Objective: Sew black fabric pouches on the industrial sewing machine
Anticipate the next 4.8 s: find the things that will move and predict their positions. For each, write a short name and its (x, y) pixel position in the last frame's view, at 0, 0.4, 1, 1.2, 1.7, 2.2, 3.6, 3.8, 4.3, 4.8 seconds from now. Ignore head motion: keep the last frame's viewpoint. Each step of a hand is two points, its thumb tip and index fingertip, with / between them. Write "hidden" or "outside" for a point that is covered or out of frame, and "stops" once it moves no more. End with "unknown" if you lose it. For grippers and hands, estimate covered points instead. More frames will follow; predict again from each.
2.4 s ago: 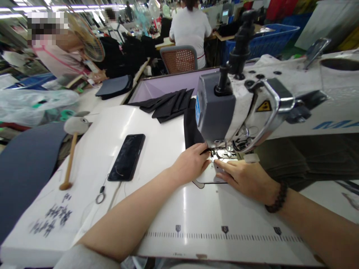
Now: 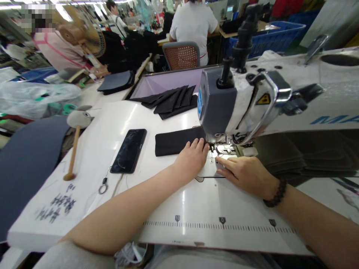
black fabric pouch: (179, 141) (173, 138) (196, 162) (200, 154) (199, 144) (199, 141) (195, 131) (194, 128) (194, 126) (183, 161)
left hand: (203, 154)/(208, 147) (164, 132)/(174, 117) (206, 179)/(209, 168) (207, 170)/(209, 161) (209, 160)/(210, 155) (208, 158)/(211, 152) (210, 158)/(211, 158) (210, 155)/(210, 156) (210, 153)/(210, 152) (211, 181)/(207, 177)
right hand: (220, 169)/(218, 162) (221, 170)/(218, 162) (221, 177)/(216, 172) (221, 174)/(218, 170) (221, 166)/(217, 160) (221, 164)/(216, 158) (220, 164)/(216, 157) (219, 164)/(216, 158) (220, 164)/(216, 159) (220, 173)/(218, 169)

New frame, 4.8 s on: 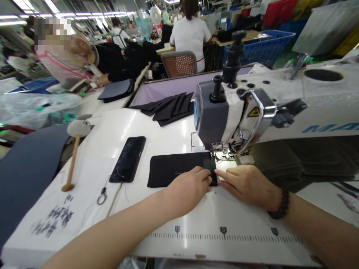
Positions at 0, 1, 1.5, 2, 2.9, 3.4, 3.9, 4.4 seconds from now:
black fabric pouch: (182, 170) (181, 161) (179, 150) (179, 149) (166, 133) stops
black and olive fabric piece: hidden hidden hidden hidden (278, 157) (293, 158) (345, 175) (245, 237)
left hand: (210, 189)/(207, 185) (207, 176)/(211, 169) (205, 161)/(207, 161) (200, 165)/(203, 160) (196, 217)/(208, 207) (196, 224)/(210, 214) (214, 227)/(231, 214) (195, 225)/(204, 226)
right hand: (220, 180)/(217, 176) (218, 178)/(215, 170) (219, 176)/(215, 168) (219, 175)/(214, 169) (272, 164)/(273, 170) (281, 155)/(278, 162) (343, 187)/(344, 199) outside

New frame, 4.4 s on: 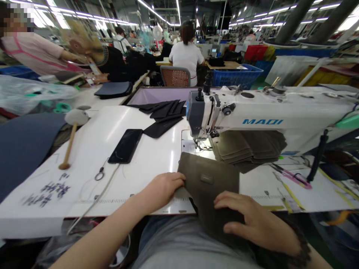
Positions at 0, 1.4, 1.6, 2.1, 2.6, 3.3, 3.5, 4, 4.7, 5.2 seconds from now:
black and olive fabric piece: (212, 191) (179, 168) stops
left hand: (179, 188)/(186, 190) (151, 172)/(156, 164) (152, 173)/(156, 164) (152, 173)/(156, 165) (151, 171)/(156, 165) (150, 167)/(155, 162) (151, 167)/(155, 163) (152, 166)/(155, 163) (153, 165)/(155, 164) (155, 168)/(164, 164)
right hand: (223, 228)/(215, 212) (198, 169)/(195, 161) (197, 168)/(195, 161) (196, 170)/(196, 161) (195, 168)/(195, 161) (198, 165)/(195, 159) (198, 165)/(194, 159) (199, 165)/(194, 160) (201, 159)/(196, 159) (199, 163)/(193, 157)

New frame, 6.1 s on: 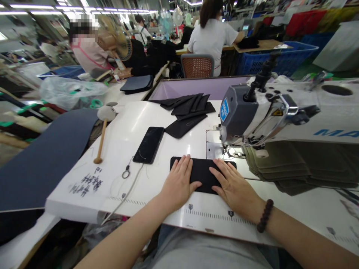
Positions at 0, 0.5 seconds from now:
left hand: (197, 181)/(190, 160) (202, 176)/(201, 163)

